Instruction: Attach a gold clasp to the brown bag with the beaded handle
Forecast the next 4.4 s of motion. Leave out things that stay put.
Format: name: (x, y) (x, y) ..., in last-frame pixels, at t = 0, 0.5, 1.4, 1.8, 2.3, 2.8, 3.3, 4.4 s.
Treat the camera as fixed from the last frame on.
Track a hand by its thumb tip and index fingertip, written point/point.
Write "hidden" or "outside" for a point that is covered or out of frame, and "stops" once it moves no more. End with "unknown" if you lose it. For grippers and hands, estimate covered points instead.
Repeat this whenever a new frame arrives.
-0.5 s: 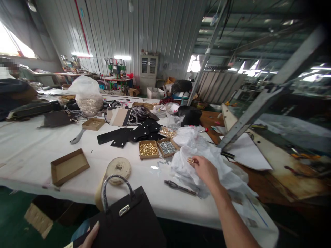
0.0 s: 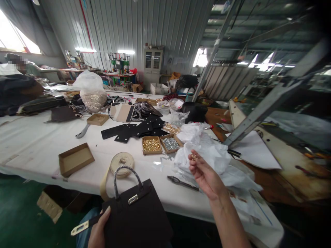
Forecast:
brown bag with beaded handle: (136, 219) (130, 204) (137, 192) (139, 186) (138, 180) stops
small gold clasp: (194, 157) (188, 166) (199, 156) (205, 151) (173, 176) (147, 203) (149, 204) (145, 220)
left hand: (107, 208)/(110, 210) (109, 191)/(112, 191) (123, 173)/(123, 173) (124, 166)/(126, 170) (142, 182)/(138, 169) (146, 206)/(145, 198) (149, 206)/(150, 201) (153, 227)/(147, 215)
right hand: (195, 160)/(194, 152) (188, 167)/(185, 162) (200, 155)/(200, 157) (208, 153)/(208, 148) (173, 181)/(173, 176) (148, 207)/(145, 202) (154, 204)/(153, 204) (154, 222)/(147, 219)

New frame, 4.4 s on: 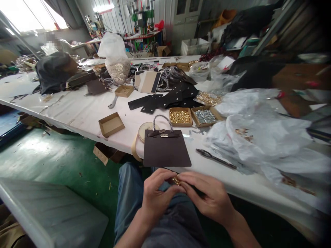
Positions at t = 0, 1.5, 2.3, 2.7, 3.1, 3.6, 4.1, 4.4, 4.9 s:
small gold clasp: (176, 180) (182, 187) (178, 182) (178, 185) (178, 182) (176, 183) (177, 183) (179, 185) (182, 187)
left hand: (184, 188)/(179, 177) (186, 191)/(183, 185) (182, 187)/(179, 182) (179, 186)/(182, 184) (176, 184)/(181, 183) (173, 185)/(179, 181) (174, 182)/(179, 183) (177, 184)/(182, 186) (180, 186)/(185, 188)
right hand: (186, 184)/(179, 180) (190, 185)/(187, 188) (186, 186)/(183, 185) (186, 187)/(184, 188) (185, 186)/(181, 188) (184, 187)/(178, 188) (186, 182)/(181, 176) (183, 179)/(180, 184) (188, 189)/(184, 186)

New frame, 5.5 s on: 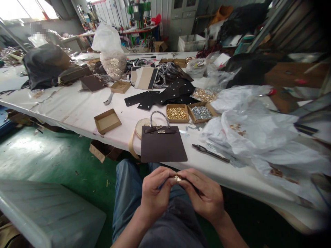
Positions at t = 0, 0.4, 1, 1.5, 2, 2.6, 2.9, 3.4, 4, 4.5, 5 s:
brown bag with beaded handle: (163, 143) (163, 143) (163, 143) (163, 143) (158, 146) (159, 165) (161, 175) (163, 177) stops
small gold clasp: (178, 179) (176, 176) (175, 173) (175, 155) (175, 149) (174, 141) (166, 153) (164, 159) (162, 161) stops
left hand: (175, 178)/(180, 181) (173, 176)/(175, 175) (173, 176)/(174, 173) (152, 149)/(151, 141) (150, 136)/(147, 132) (146, 151)/(143, 140) (147, 152)/(148, 153) (148, 151)/(148, 153) (148, 153)/(150, 153) (151, 152)/(152, 153) (149, 154)/(150, 155)
right hand: (183, 180)/(179, 177) (177, 179)/(178, 175) (176, 175)/(176, 173) (176, 157)/(174, 151) (164, 142)/(163, 142) (172, 142)/(176, 139) (167, 154)/(166, 149) (168, 159)/(164, 157) (167, 162)/(162, 162) (164, 160)/(162, 164) (162, 161)/(161, 164)

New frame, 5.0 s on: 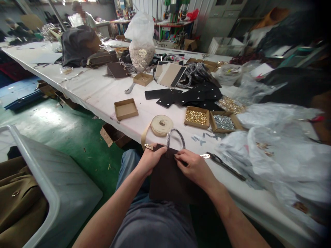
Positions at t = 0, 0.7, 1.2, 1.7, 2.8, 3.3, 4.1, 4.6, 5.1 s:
brown bag with beaded handle: (172, 175) (170, 174) (169, 175) (168, 175) hidden (182, 154) (175, 173) (173, 172) (168, 179)

